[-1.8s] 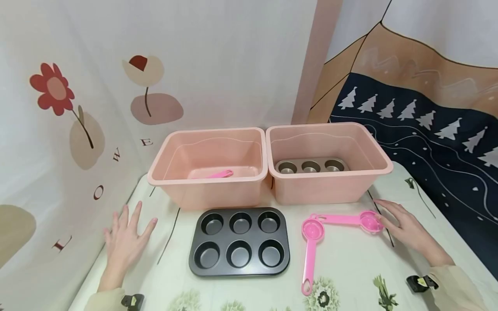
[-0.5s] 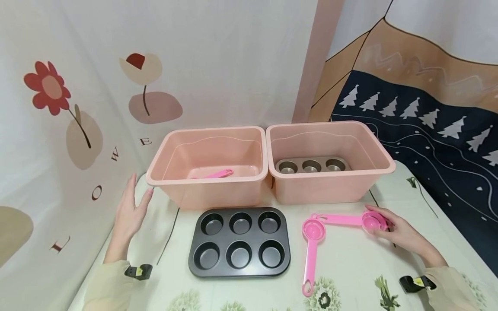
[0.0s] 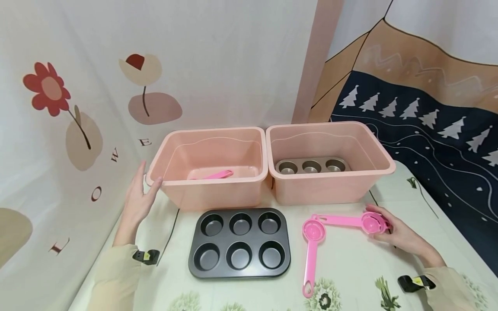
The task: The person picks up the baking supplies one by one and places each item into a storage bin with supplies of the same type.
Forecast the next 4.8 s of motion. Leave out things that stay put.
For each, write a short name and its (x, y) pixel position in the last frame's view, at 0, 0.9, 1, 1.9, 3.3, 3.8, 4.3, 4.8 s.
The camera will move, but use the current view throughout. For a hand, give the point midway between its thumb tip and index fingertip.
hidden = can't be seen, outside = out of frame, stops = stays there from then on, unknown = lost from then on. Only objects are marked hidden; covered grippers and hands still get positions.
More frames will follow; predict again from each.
pink plastic egg separator: (353, 222) (359, 217) (359, 216) (344, 211) (314, 209) (290, 213) (270, 214) (250, 213)
right hand: (361, 221) (369, 219) (370, 218) (355, 212) (324, 208) (299, 211) (279, 211) (258, 207)

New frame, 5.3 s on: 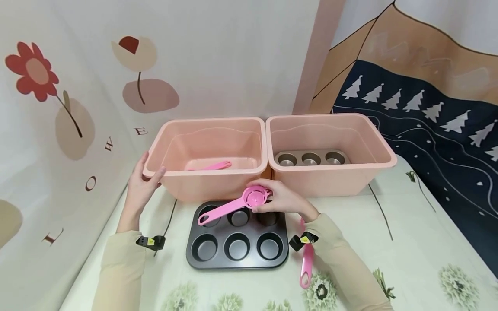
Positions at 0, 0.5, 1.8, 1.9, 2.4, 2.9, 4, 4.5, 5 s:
pink plastic egg separator: (234, 206) (223, 206) (213, 171) (212, 168) (208, 152) (209, 141) (207, 120) (216, 123) (221, 132)
right hand: (243, 199) (233, 198) (225, 162) (225, 159) (218, 143) (217, 132) (215, 114) (218, 117) (222, 125)

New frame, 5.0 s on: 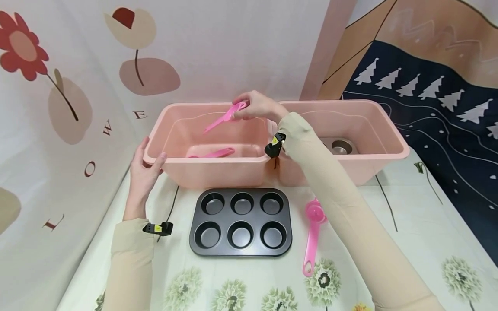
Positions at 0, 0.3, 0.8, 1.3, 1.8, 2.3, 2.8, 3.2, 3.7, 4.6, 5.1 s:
pink plastic egg separator: (226, 117) (226, 125) (246, 155) stops
right hand: (226, 110) (227, 117) (227, 114) (232, 111) (237, 121) (247, 143) (276, 170) (292, 188) (304, 202) (308, 205) (314, 209)

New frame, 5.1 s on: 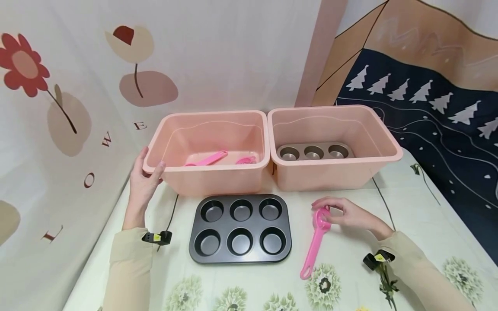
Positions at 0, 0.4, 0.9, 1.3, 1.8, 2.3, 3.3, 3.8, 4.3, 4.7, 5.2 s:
pink plastic egg separator: (317, 241) (316, 241) (314, 243) (312, 244) (313, 243) (314, 240) (306, 226) (298, 223) (286, 217) (274, 216) (260, 215)
right hand: (312, 214) (314, 218) (312, 224) (311, 226) (313, 227) (315, 222) (310, 209) (301, 205) (290, 198) (278, 196) (264, 194)

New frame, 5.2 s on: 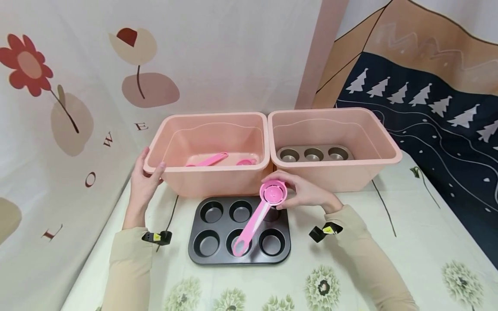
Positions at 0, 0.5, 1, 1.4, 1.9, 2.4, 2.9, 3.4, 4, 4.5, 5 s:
pink plastic egg separator: (259, 215) (248, 208) (243, 204) (238, 192) (234, 177) (226, 158) (219, 143) (206, 129) (202, 120) (207, 118) (209, 112)
right hand: (264, 195) (254, 189) (250, 182) (245, 171) (242, 155) (236, 140) (228, 127) (217, 116) (213, 109) (217, 108) (218, 103)

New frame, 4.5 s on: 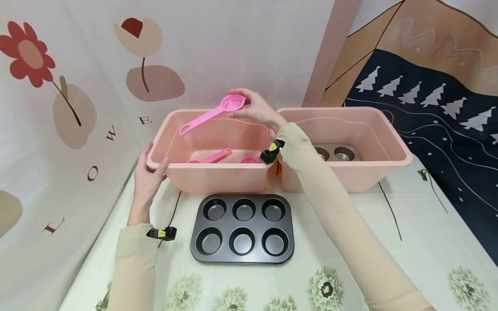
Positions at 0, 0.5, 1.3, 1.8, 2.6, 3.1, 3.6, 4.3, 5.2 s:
pink plastic egg separator: (212, 114) (215, 108) (209, 114) (211, 134) (234, 157) (238, 160) stops
left hand: (152, 151) (151, 151) (151, 150) (151, 151) (150, 151) (150, 151) (150, 152) (145, 149) (146, 173)
right hand: (222, 104) (223, 99) (218, 105) (217, 123) (222, 136) (225, 130) (230, 129) (240, 132) (265, 137)

